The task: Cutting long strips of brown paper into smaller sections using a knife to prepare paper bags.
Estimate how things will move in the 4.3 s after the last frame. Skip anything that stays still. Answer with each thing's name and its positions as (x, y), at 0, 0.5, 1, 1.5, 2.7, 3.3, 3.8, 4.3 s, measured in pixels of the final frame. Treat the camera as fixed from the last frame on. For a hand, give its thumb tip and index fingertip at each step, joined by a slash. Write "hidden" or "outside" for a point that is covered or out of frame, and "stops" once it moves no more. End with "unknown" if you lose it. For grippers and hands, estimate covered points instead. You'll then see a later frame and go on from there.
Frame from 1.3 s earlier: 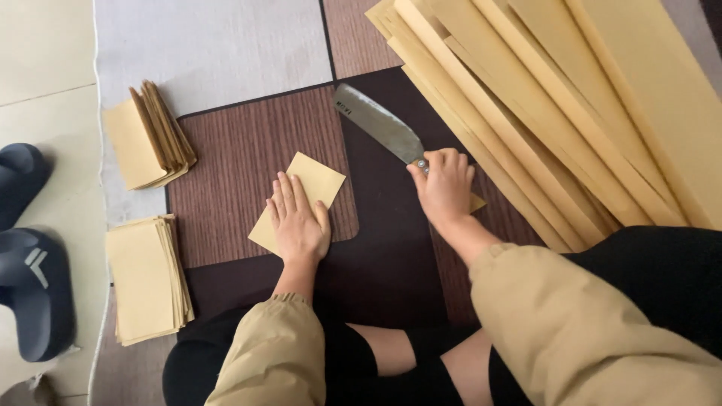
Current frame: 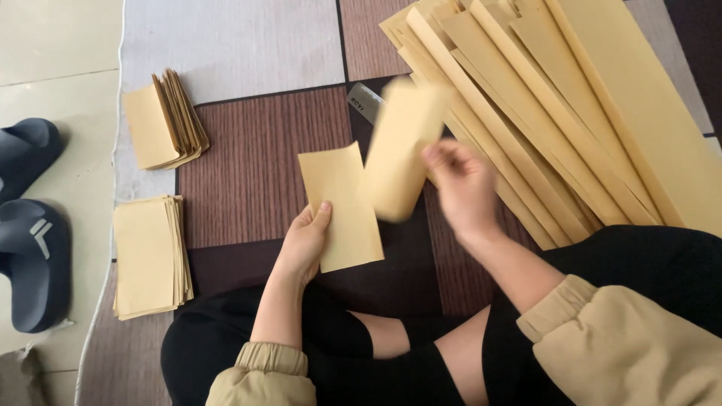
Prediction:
small brown paper sheet: (338, 209) (348, 206) (363, 190) (359, 203) (140, 144) (161, 110) (170, 126) (170, 126)
small brown paper sheet: (403, 149) (356, 203) (367, 189) (361, 203) (139, 142) hidden hidden hidden
left hand: (330, 198)/(340, 201) (331, 188)/(345, 194) (355, 202)/(360, 191) (361, 207)/(362, 195) (121, 157)/(126, 167) (208, 111)/(127, 105) (314, 171)/(255, 143) (294, 230)/(303, 261)
right hand: (420, 156)/(422, 157) (395, 201)/(382, 207) (402, 196)/(386, 154) (388, 207)/(385, 191) (381, 221)/(375, 215) (380, 226)/(374, 222) (374, 217)/(370, 210) (565, 147)/(559, 146)

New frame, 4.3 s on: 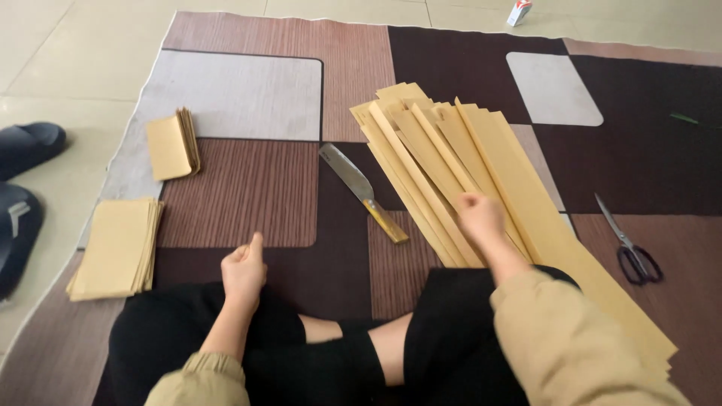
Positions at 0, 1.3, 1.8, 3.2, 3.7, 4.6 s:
long brown paper strip: (465, 186) (370, 200) (324, 222) (354, 225) (377, 215) (387, 215)
left hand: (259, 234)/(261, 259) (294, 218)/(332, 242) (323, 251)/(326, 235) (349, 194)/(350, 205) (378, 201)/(375, 192) (375, 175)/(373, 204)
right hand: (460, 200)/(457, 201) (359, 246)/(367, 250) (339, 278)/(339, 274) (368, 198)/(399, 144) (399, 159)/(400, 150) (422, 149)/(406, 147)

